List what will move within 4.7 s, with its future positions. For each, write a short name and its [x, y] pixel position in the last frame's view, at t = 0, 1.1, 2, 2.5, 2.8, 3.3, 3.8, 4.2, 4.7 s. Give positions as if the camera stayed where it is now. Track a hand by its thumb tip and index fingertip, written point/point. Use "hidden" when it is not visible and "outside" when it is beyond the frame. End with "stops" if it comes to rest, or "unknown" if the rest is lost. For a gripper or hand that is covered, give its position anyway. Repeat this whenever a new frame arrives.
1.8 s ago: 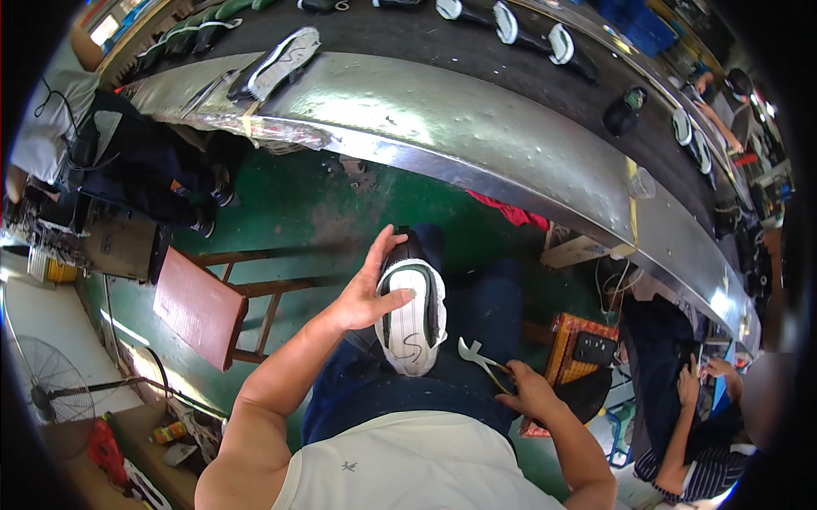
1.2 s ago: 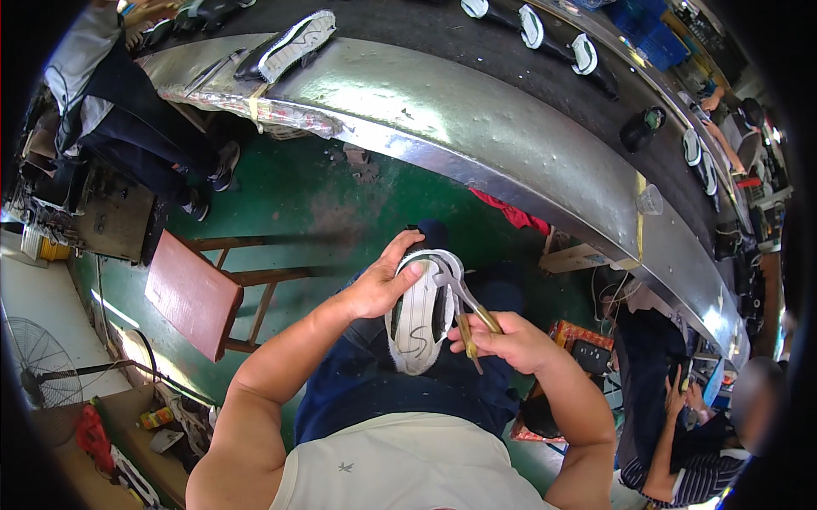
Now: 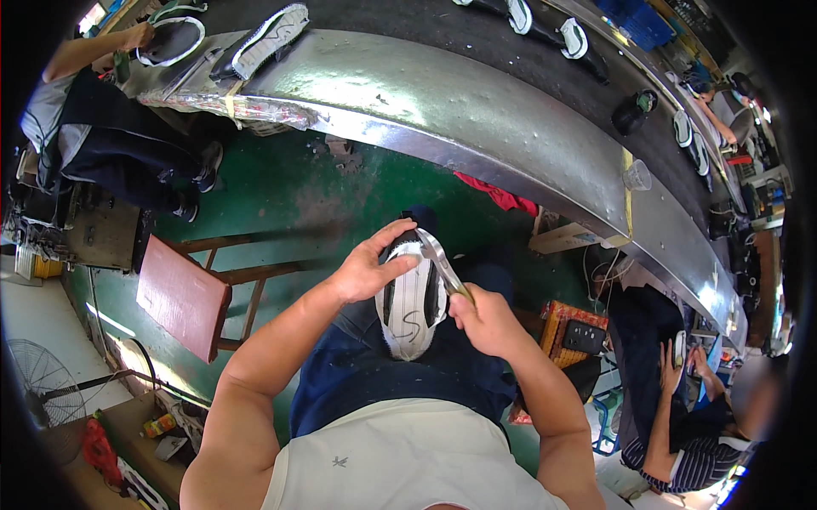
black ankle boot with white sole: [411, 293] [461, 306] [450, 296] [454, 297] [451, 299] [452, 300] [459, 302] [485, 278] [471, 311]
metal lasting pliers: [444, 268] [486, 331] [457, 319] [477, 290] [490, 289] [472, 286] [477, 312] [525, 331] [507, 344]
left hand: [412, 264]/[412, 229] [443, 328]/[438, 284] [422, 277]/[425, 273] [442, 293]/[437, 264] [445, 298]/[451, 267] [438, 310]/[426, 277] [442, 345]/[432, 280] [488, 281]/[494, 216] [467, 272]/[469, 282]
right hand: [453, 301]/[453, 303] [498, 359]/[501, 327] [463, 346]/[470, 332] [484, 312]/[490, 299] [497, 315]/[502, 319] [479, 308]/[488, 315] [483, 335]/[482, 341] [518, 346]/[509, 348] [506, 378]/[505, 370]

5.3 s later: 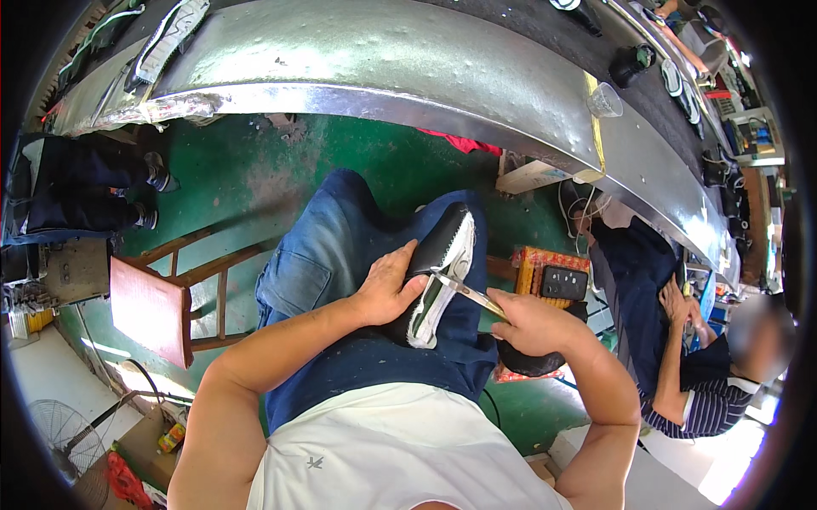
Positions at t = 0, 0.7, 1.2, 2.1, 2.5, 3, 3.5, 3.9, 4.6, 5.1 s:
black ankle boot with white sole: [437, 274] [423, 258] [431, 265] stops
metal lasting pliers: [471, 295] [445, 307] [450, 316] [438, 280] [449, 288] [460, 238] [443, 260] [442, 311] [425, 300] [430, 322]
left hand: [421, 279]/[410, 242] [413, 282]/[401, 230] [431, 290]/[414, 227] [415, 267]/[423, 224] [422, 266]/[440, 234] [427, 267]/[446, 239] [433, 270]/[415, 218] [438, 270]/[430, 220] [433, 267]/[424, 221] [431, 282]/[412, 229]
right hand: [494, 329]/[492, 299] [462, 295]/[464, 282] [473, 324]/[469, 307] [458, 298]/[445, 296] [460, 302]/[445, 307] [473, 252]/[474, 269] [459, 284]/[470, 287] [461, 341]/[462, 316] [448, 325]/[455, 314] [448, 345]/[457, 336]

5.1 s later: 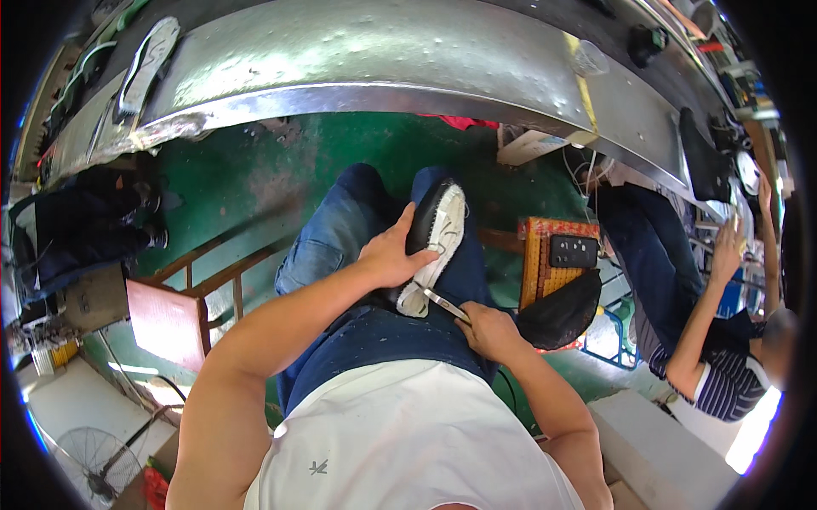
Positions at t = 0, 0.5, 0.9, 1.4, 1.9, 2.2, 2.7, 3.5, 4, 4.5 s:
black ankle boot with white sole: [430, 245] [437, 251] [437, 255] [424, 242] [429, 113] [427, 88] [498, 14] outside outside outside
metal lasting pliers: [444, 303] [454, 274] [457, 235] [479, 265] [441, 293] [466, 287] stops
left hand: [433, 264]/[410, 213] [425, 281]/[401, 224] [424, 296]/[402, 223] [428, 216]/[413, 200] [368, 87]/[442, 97] [370, 78]/[446, 85] [421, 55]/[446, 71] outside outside [230, 4]/[225, 16]
right hand: [458, 325]/[466, 315] [459, 302]/[467, 295] [459, 267]/[467, 267] [485, 273]/[472, 285] [453, 324]/[465, 298] [463, 296]/[473, 264] [573, 68]/[530, 55] [523, 13]/[550, 24] [508, 13]/[539, 17] [507, 8]/[531, 15]

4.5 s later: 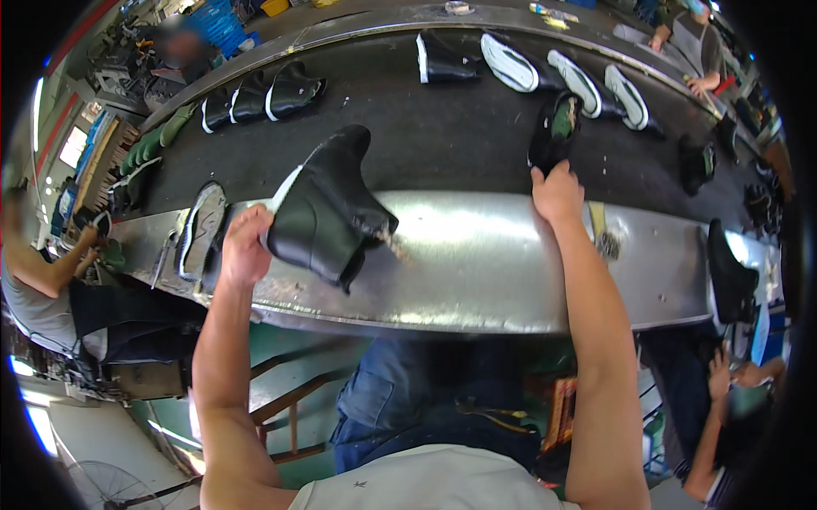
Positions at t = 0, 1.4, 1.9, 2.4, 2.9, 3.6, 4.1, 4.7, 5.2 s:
black ankle boot with white sole: [554, 134] [569, 313] stops
metal lasting pliers: [492, 414] [519, 401] [504, 391] [467, 406] [471, 385] [504, 377] [480, 340] [531, 370] [521, 411]
black ankle boot with white sole: [325, 210] [415, 439] [433, 429] [396, 463] [396, 452] [400, 455] [434, 467] [442, 443] [457, 431]
left hand: [267, 215]/[265, 230] [404, 450]/[378, 393] [456, 384]/[455, 364] [401, 429]/[377, 388] [397, 414]/[399, 393] [402, 421]/[398, 392] [436, 478]/[418, 437] [395, 419]/[403, 388] [463, 432]/[461, 388]
right hand: [536, 170]/[559, 170] [503, 455]/[501, 445] [481, 454]/[480, 441] [448, 482]/[445, 464] [447, 444]/[448, 434] [468, 450]/[466, 435] [450, 425]/[459, 409] [517, 433]/[495, 422] [498, 463]/[496, 450]

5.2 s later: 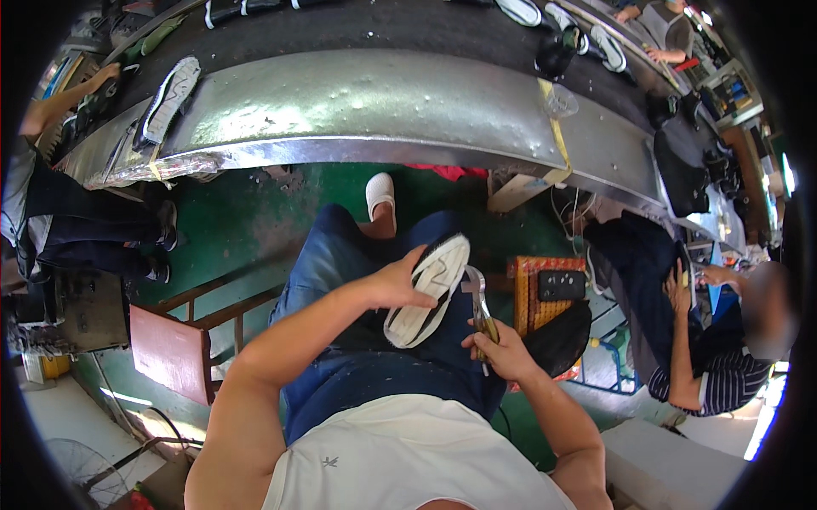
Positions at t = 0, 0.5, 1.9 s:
metal lasting pliers: [481, 312] [454, 320] [435, 291]
left hand: [431, 300]/[424, 254] [408, 305]/[398, 300] [407, 290]/[390, 254]
right hand: [474, 337]/[469, 325] [465, 347]/[460, 321] [433, 309]/[433, 309]

